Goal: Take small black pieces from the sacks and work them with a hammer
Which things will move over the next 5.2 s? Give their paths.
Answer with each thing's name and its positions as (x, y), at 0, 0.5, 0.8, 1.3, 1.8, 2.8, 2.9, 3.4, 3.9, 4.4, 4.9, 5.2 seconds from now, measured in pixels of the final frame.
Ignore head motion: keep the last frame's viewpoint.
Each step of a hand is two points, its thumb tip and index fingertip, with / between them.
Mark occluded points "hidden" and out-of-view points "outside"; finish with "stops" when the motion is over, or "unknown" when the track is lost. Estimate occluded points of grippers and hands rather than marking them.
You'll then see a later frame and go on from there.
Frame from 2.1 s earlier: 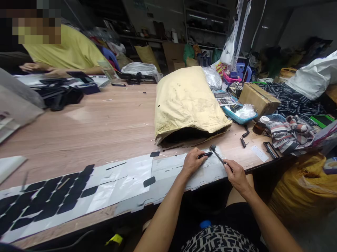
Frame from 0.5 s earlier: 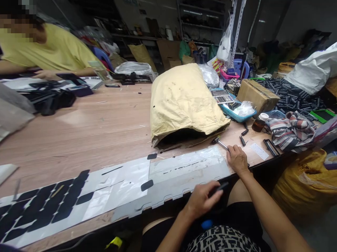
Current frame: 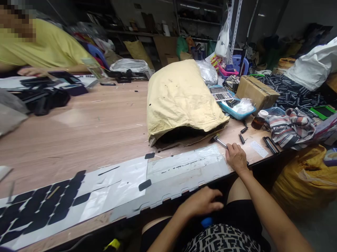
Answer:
small metal hammer: (222, 143) (222, 144) (222, 144) (221, 144) (216, 157) (224, 144) (224, 144) (224, 144) (224, 145) (225, 145) (224, 145) (221, 152)
small black piece: hidden hidden (207, 144) (207, 152) (205, 152) (209, 153) (210, 155) hidden hidden hidden hidden hidden
right hand: (228, 150)/(228, 149) (228, 150)/(227, 149) (227, 150)/(227, 149) (228, 151)/(227, 149) (224, 164)/(220, 159) (231, 151)/(230, 148) (231, 151)/(230, 148) (230, 151)/(230, 148) (231, 151)/(230, 149) (230, 152)/(230, 150) (231, 152)/(230, 150) (227, 158)/(223, 155)

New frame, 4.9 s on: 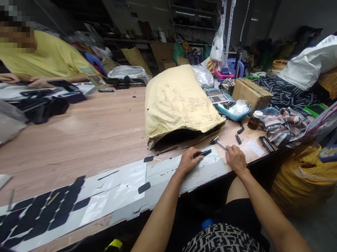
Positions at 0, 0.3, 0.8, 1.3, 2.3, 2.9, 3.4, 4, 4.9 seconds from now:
small metal hammer: (222, 146) (218, 152) (212, 155) (221, 145) (221, 144) (221, 145) (223, 144) (216, 155) (221, 144)
small black piece: hidden hidden hidden hidden hidden (191, 147) (206, 153) (204, 153) (207, 155)
left hand: (202, 156)/(203, 153) (202, 155)/(203, 152) (203, 155)/(204, 152) (204, 155)/(203, 152) (198, 162)/(196, 158) (192, 147)/(191, 146) (205, 155)/(205, 153) (205, 155)/(206, 152) (207, 157)/(206, 157)
right hand: (228, 152)/(227, 149) (225, 158)/(221, 155) (219, 162)/(215, 159) (227, 150)/(225, 147) (227, 150)/(227, 148) (227, 151)/(227, 150) (229, 151)/(226, 147) (223, 161)/(218, 157) (227, 149)/(226, 147)

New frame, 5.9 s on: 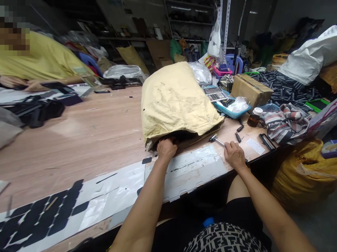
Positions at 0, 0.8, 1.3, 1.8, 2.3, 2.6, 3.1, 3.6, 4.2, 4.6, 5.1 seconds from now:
small metal hammer: (220, 143) (219, 143) (220, 144) (214, 155) (214, 148) (219, 144) (220, 144) (219, 144) (219, 145) (220, 144) (217, 151)
small black piece: hidden (204, 154) (202, 154) (201, 153) (201, 152) (202, 153) (216, 190) hidden hidden hidden hidden
small black piece: hidden hidden hidden hidden hidden hidden hidden hidden (181, 144) (203, 152) (204, 151)
left hand: (176, 141)/(175, 138) (201, 153)/(201, 153) (203, 155)/(203, 152) (203, 155)/(204, 152) (203, 155)/(203, 152) (204, 155)/(203, 153) (216, 193)/(218, 186) (176, 142)/(172, 140) (184, 146)/(181, 144) (203, 155)/(203, 151) (203, 153)/(204, 150)
right hand: (226, 148)/(226, 147) (226, 148)/(226, 146) (227, 151)/(224, 148) (222, 162)/(218, 159) (223, 155)/(219, 152) (227, 149)/(226, 147) (226, 150)/(227, 150) (226, 150)/(227, 150) (226, 151)/(227, 150) (226, 150)/(226, 149) (224, 157)/(220, 153)

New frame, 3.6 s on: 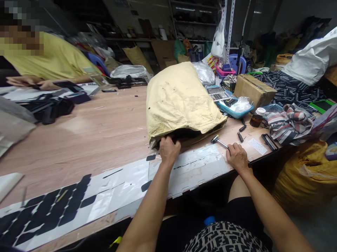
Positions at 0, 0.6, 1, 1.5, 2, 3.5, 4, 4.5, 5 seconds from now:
small metal hammer: (222, 143) (221, 144) (222, 144) (219, 150) (215, 153) (222, 144) (221, 144) (221, 145) (219, 151)
small black piece: hidden (184, 143) (205, 151) (206, 150) (204, 150) hidden hidden hidden hidden
left hand: (179, 141)/(176, 139) (187, 144)/(184, 143) (205, 154)/(205, 150) (205, 153)/(206, 149) (206, 153)/(206, 149) (208, 178)/(208, 171) (177, 142)/(174, 140) (207, 154)/(206, 151) (206, 153)/(206, 150)
right hand: (229, 150)/(229, 150) (228, 150)/(229, 150) (228, 150)/(229, 149) (226, 157)/(222, 153) (223, 159)/(219, 156) (227, 150)/(228, 150) (227, 151)/(228, 151) (227, 150)/(228, 150) (226, 157)/(221, 153)

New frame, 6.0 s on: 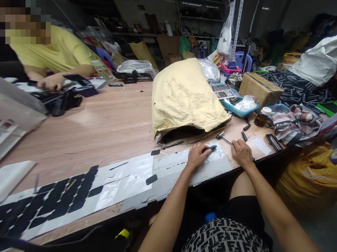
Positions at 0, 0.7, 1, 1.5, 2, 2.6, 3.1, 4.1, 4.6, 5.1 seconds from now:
small metal hammer: (227, 141) (227, 141) (227, 141) (227, 142) (227, 142) (225, 148) (219, 152) (228, 140) stops
small black piece: hidden hidden hidden hidden (210, 150) (210, 150) (207, 149) (218, 167) hidden hidden
left hand: (210, 150)/(210, 149) (219, 190)/(222, 183) (198, 152)/(198, 146) (173, 139)/(169, 139) (210, 152)/(210, 148) (210, 152)/(210, 149) (210, 152)/(210, 149) (217, 167)/(218, 165) (195, 148)/(197, 144) (184, 142)/(182, 141)
right hand: (233, 146)/(232, 144) (233, 146)/(234, 146) (233, 146)/(234, 147) (233, 147)/(233, 147) (232, 146)/(233, 147) (231, 154)/(227, 150) (227, 158)/(222, 154) (233, 145)/(233, 145) stops

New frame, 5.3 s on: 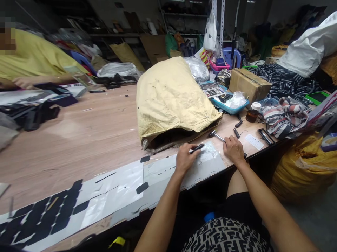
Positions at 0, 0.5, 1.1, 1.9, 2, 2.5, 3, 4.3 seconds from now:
small metal hammer: (220, 138) (220, 138) (216, 151) (221, 139) stops
small black piece: (197, 148) (203, 149) (202, 149) (204, 149) (204, 150) (203, 147) (210, 169) hidden
left hand: (197, 150)/(196, 147) (204, 152)/(204, 149) (204, 151)/(204, 149) (204, 151)/(204, 148) (204, 152)/(204, 149) (199, 145)/(202, 153) (209, 164)/(208, 165) (199, 150)/(198, 146)
right hand: (225, 143)/(225, 142) (226, 143)/(224, 142) (224, 156)/(219, 153) (227, 143)/(225, 141) stops

